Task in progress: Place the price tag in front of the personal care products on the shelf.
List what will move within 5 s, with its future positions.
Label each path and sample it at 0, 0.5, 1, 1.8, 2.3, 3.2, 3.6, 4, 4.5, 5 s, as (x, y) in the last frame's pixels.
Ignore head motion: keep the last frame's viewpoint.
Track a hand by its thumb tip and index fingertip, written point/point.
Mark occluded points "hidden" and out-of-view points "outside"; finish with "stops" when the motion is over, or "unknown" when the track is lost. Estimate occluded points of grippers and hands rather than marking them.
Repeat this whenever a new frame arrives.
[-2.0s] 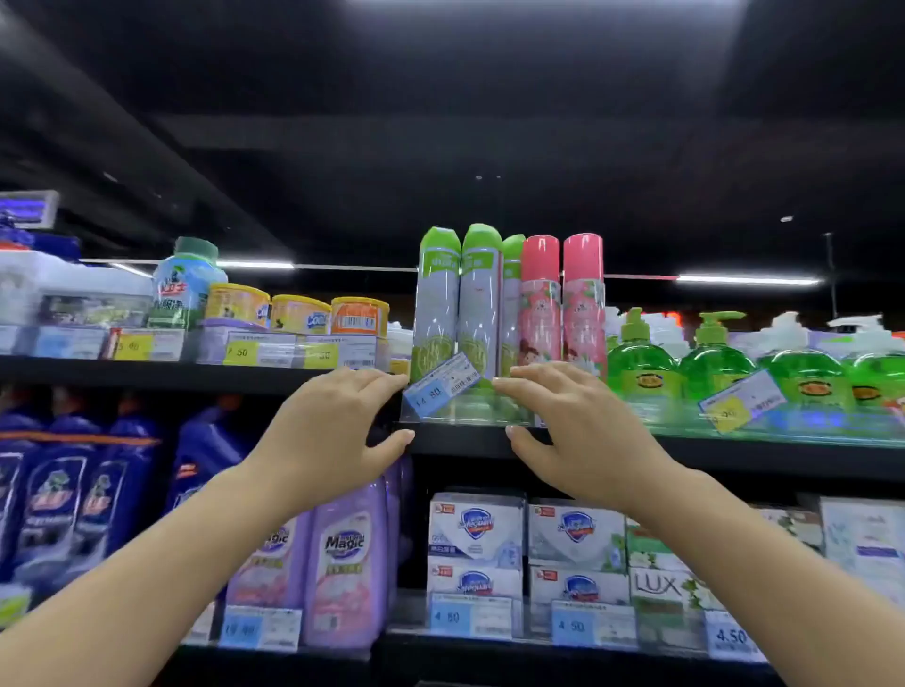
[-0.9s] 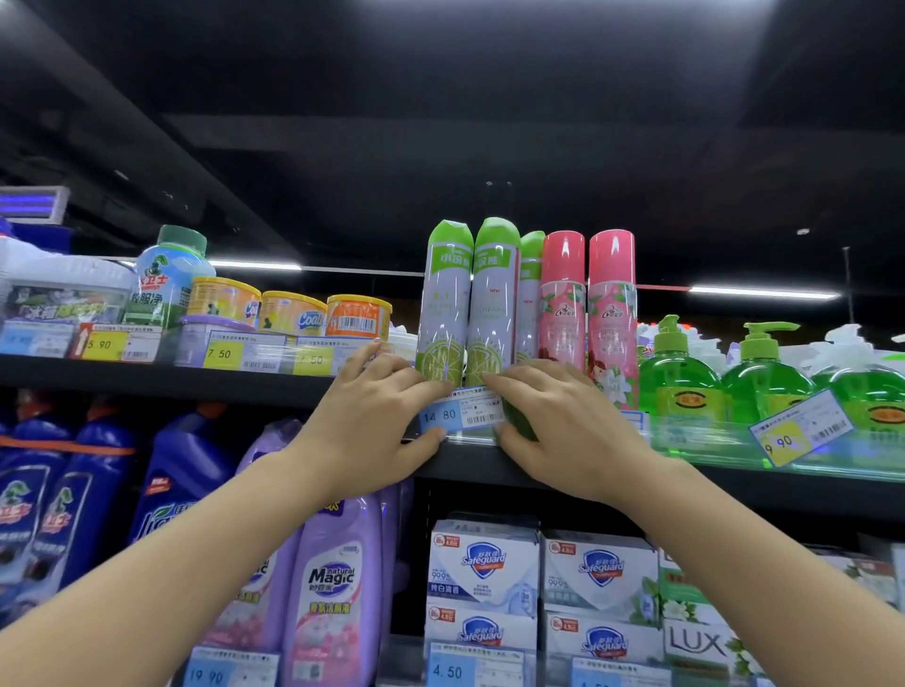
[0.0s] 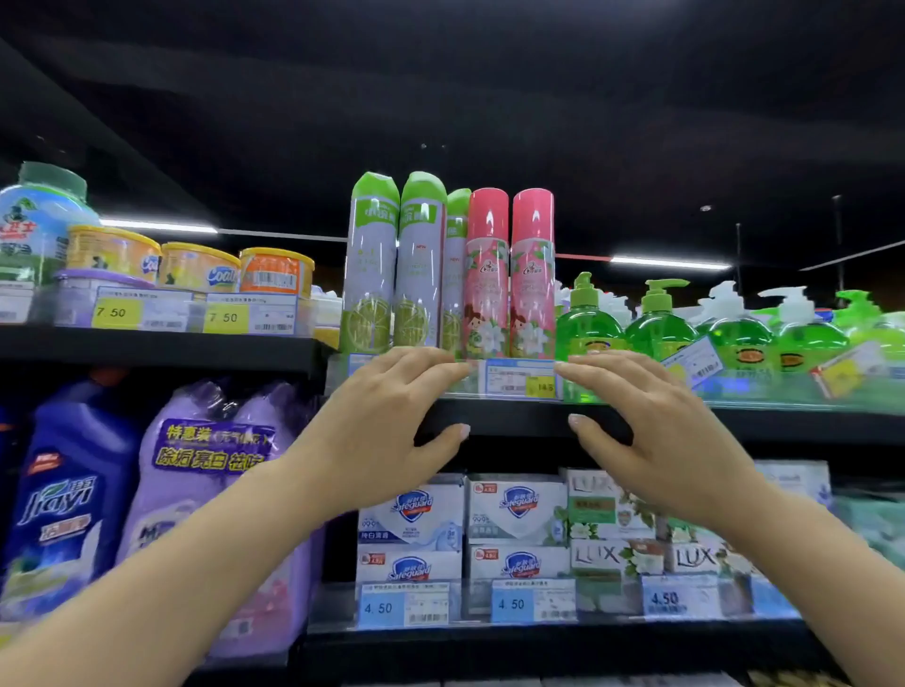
blue and white 14.80 price tag: (385, 378) (366, 376) stops
yellow and white 9.90 price tag: (692, 364) (692, 364) (691, 371) (692, 379) (685, 382) stops
red-bordered yellow 1.00 price tag: (848, 370) (848, 370) (848, 370) (848, 370) (848, 370) (848, 370) (848, 370) (848, 370) (851, 370) outside
left hand: (465, 423)/(464, 367) (626, 449)/(599, 402) (648, 451)/(603, 406) (630, 442)/(605, 406) (629, 444)/(604, 405) (645, 451)/(601, 411) (673, 453)/(632, 407) (817, 452)/(780, 410) (840, 442)/(793, 415) (848, 421)/(793, 390)
right hand: (574, 414)/(554, 367) (793, 423)/(755, 375) (735, 365)/(701, 339) (727, 359)/(709, 354) (724, 361)/(705, 359) (720, 393)/(696, 360) (831, 427)/(805, 391) outside (883, 359)/(862, 330) outside

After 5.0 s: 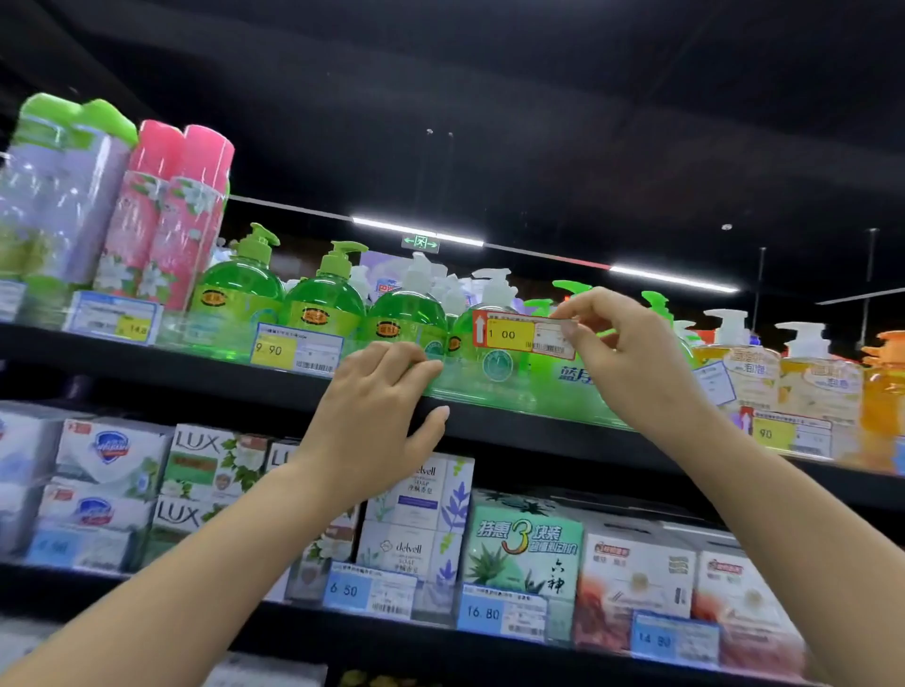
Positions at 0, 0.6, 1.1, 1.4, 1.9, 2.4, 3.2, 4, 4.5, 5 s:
red-bordered yellow 1.00 price tag: (525, 334) (522, 344) (515, 348) (520, 353) (527, 358) (536, 362) (532, 351) (490, 379) (487, 383) (483, 382)
left hand: (442, 408)/(430, 373) (454, 386)/(435, 363) (454, 381)/(438, 361) (460, 377)/(447, 362) (464, 381)/(460, 363) (448, 388)/(448, 380) (452, 389)/(452, 371) (448, 383)/(454, 372) (455, 428)/(460, 407) (567, 482)/(568, 433)
right hand: (566, 321)/(549, 318) (561, 335)/(548, 333) (550, 344)/(540, 339) (557, 347)/(547, 344) (564, 352)/(552, 349) (574, 353)/(561, 350) (572, 339)/(557, 334) (523, 369)/(519, 364) (530, 401)/(529, 365) (698, 505)/(702, 443)

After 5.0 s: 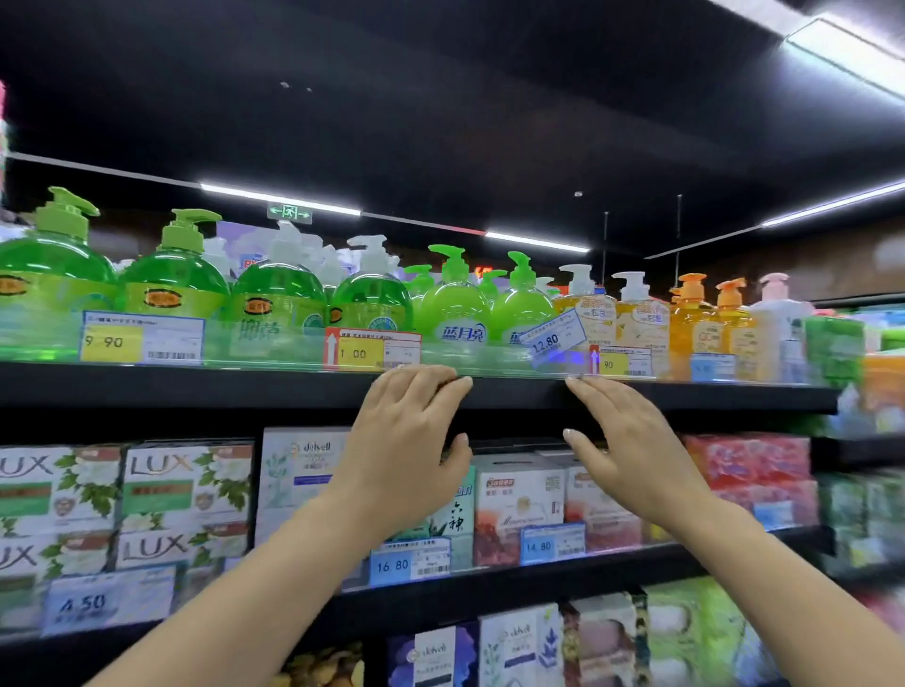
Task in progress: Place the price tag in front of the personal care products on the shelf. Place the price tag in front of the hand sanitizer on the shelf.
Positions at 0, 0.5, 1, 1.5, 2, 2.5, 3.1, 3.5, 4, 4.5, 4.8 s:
pale blue 12.80 price tag: (552, 336) (552, 336) (555, 339) (579, 301) (564, 329) (543, 326) (527, 347) (533, 360) stops
left hand: (459, 432)/(457, 388) (518, 396)/(489, 382) (516, 394)/(491, 383) (512, 389)/(487, 368) (497, 369)/(484, 353) (500, 365)/(487, 351) (504, 364)/(488, 352) (508, 362)/(490, 346) (560, 406)/(543, 367) (672, 433)/(653, 391) (788, 443)/(770, 398)
right hand: (565, 431)/(565, 380) (590, 420)/(582, 381) (584, 326)/(573, 296) (604, 284)/(588, 281) (589, 315)/(575, 311) (567, 307)/(556, 306) (554, 329)/(542, 323) (567, 353)/(559, 342) (598, 394)/(584, 362) (719, 435)/(708, 398) (876, 447)/(848, 412)

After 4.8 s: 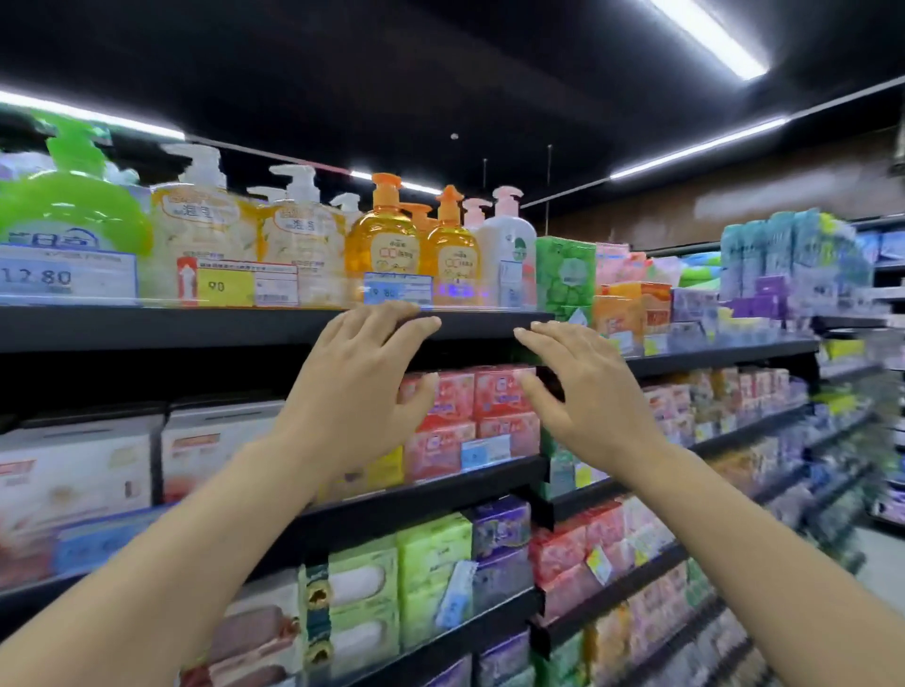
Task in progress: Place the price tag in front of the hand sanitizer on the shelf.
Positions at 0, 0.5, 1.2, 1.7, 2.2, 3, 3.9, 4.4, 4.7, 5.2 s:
pale blue 16.80 price tag: (511, 283) (511, 283) (511, 283) (511, 283) (523, 290) (566, 276) (556, 278) (536, 269) (533, 276) (524, 291)
left hand: (424, 375)/(423, 323) (621, 394)/(594, 360) (526, 337)/(513, 311) (511, 330)/(497, 311) (512, 334)/(497, 311) (517, 307)/(491, 288) (524, 300)/(493, 289) (523, 299)/(501, 292) (528, 299)/(501, 290) (530, 297)/(505, 262)
right hand: (522, 373)/(519, 336) (686, 399)/(668, 368) (596, 341)/(580, 316) (537, 268)/(525, 238) (520, 271)/(518, 270) (583, 272)/(579, 259) (576, 275)/(571, 263) (559, 267)/(555, 249) (555, 271)/(549, 254) (546, 280)/(539, 269)

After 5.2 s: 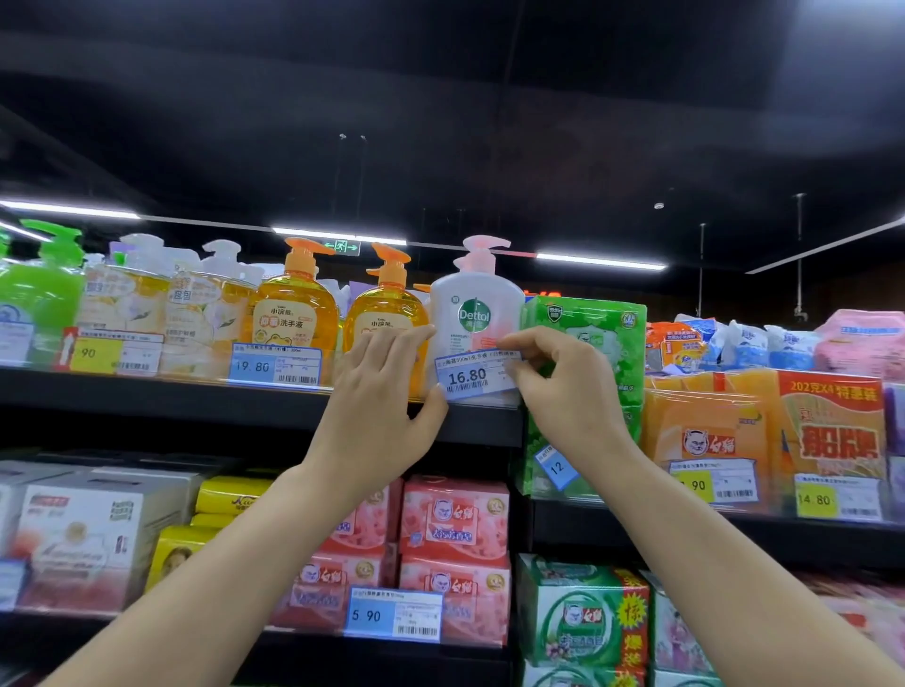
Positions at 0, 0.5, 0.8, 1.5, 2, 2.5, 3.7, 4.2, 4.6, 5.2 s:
blue and white 12.80 price tag: (559, 466) (559, 466) (559, 466) (559, 466) (576, 453) (592, 466) (594, 478) (587, 476) stops
left hand: (443, 382)/(431, 331) (437, 385)/(427, 350) (435, 385)/(425, 361) (544, 546)/(555, 486) (561, 558)/(560, 501) (568, 570)/(561, 509) (567, 573)/(558, 515) (586, 561)/(568, 510) (679, 558)/(648, 503) (692, 531)/(658, 510)
right hand: (512, 357)/(493, 342) (504, 373)/(501, 352) (496, 396)/(498, 356) (633, 506)/(624, 484) (611, 443)/(586, 405) (633, 449)/(617, 441) (617, 489)/(595, 453) (743, 533)/(722, 499) (807, 573)/(775, 515) (805, 544)/(771, 499)

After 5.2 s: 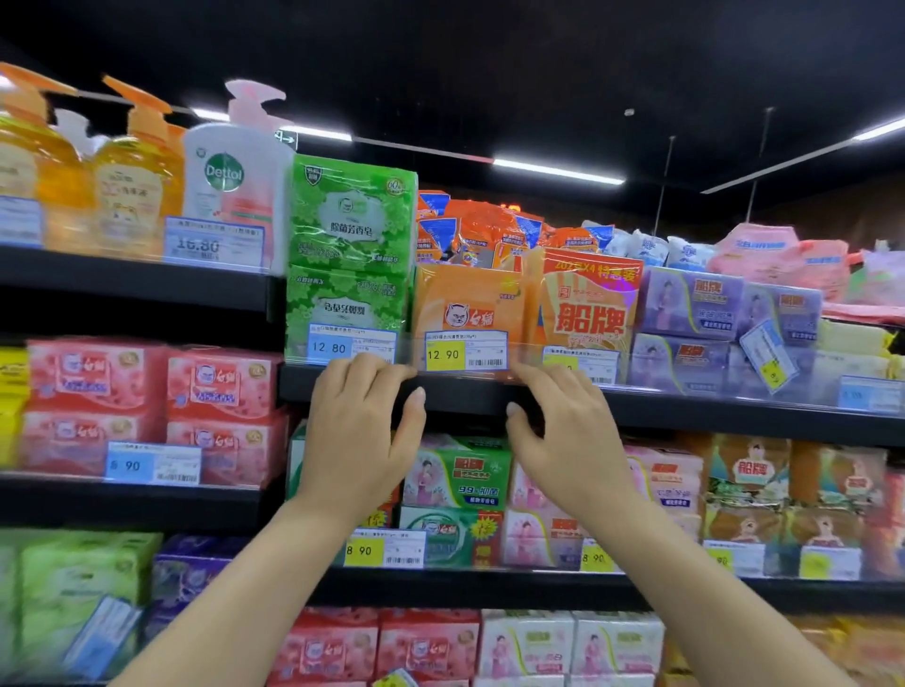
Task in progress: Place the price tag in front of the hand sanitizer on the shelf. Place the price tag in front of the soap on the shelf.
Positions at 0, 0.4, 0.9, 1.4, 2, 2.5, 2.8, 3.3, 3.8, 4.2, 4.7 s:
blue price tag with yellow corner: (768, 354) (768, 354) (768, 354) (768, 354) (768, 354) (765, 356) (749, 370) (752, 376) (752, 382) stops
left hand: (414, 389)/(408, 375) (415, 391)/(407, 374) (415, 392)/(407, 375) (429, 412)/(413, 375) (703, 421)/(673, 391) (715, 423)/(679, 399) (715, 426)/(675, 397) (708, 423)/(676, 397) (709, 429)/(675, 402) (710, 424)/(677, 392) (899, 453)/(867, 413)
right hand: (514, 401)/(512, 367) (486, 365)/(476, 329) (482, 372)/(472, 334) (613, 435)/(609, 393) (821, 424)/(808, 387) (795, 371)/(780, 346) (787, 367)/(767, 355) (792, 366)/(761, 350) (785, 387)/(760, 358) (875, 434)/(852, 401) outside

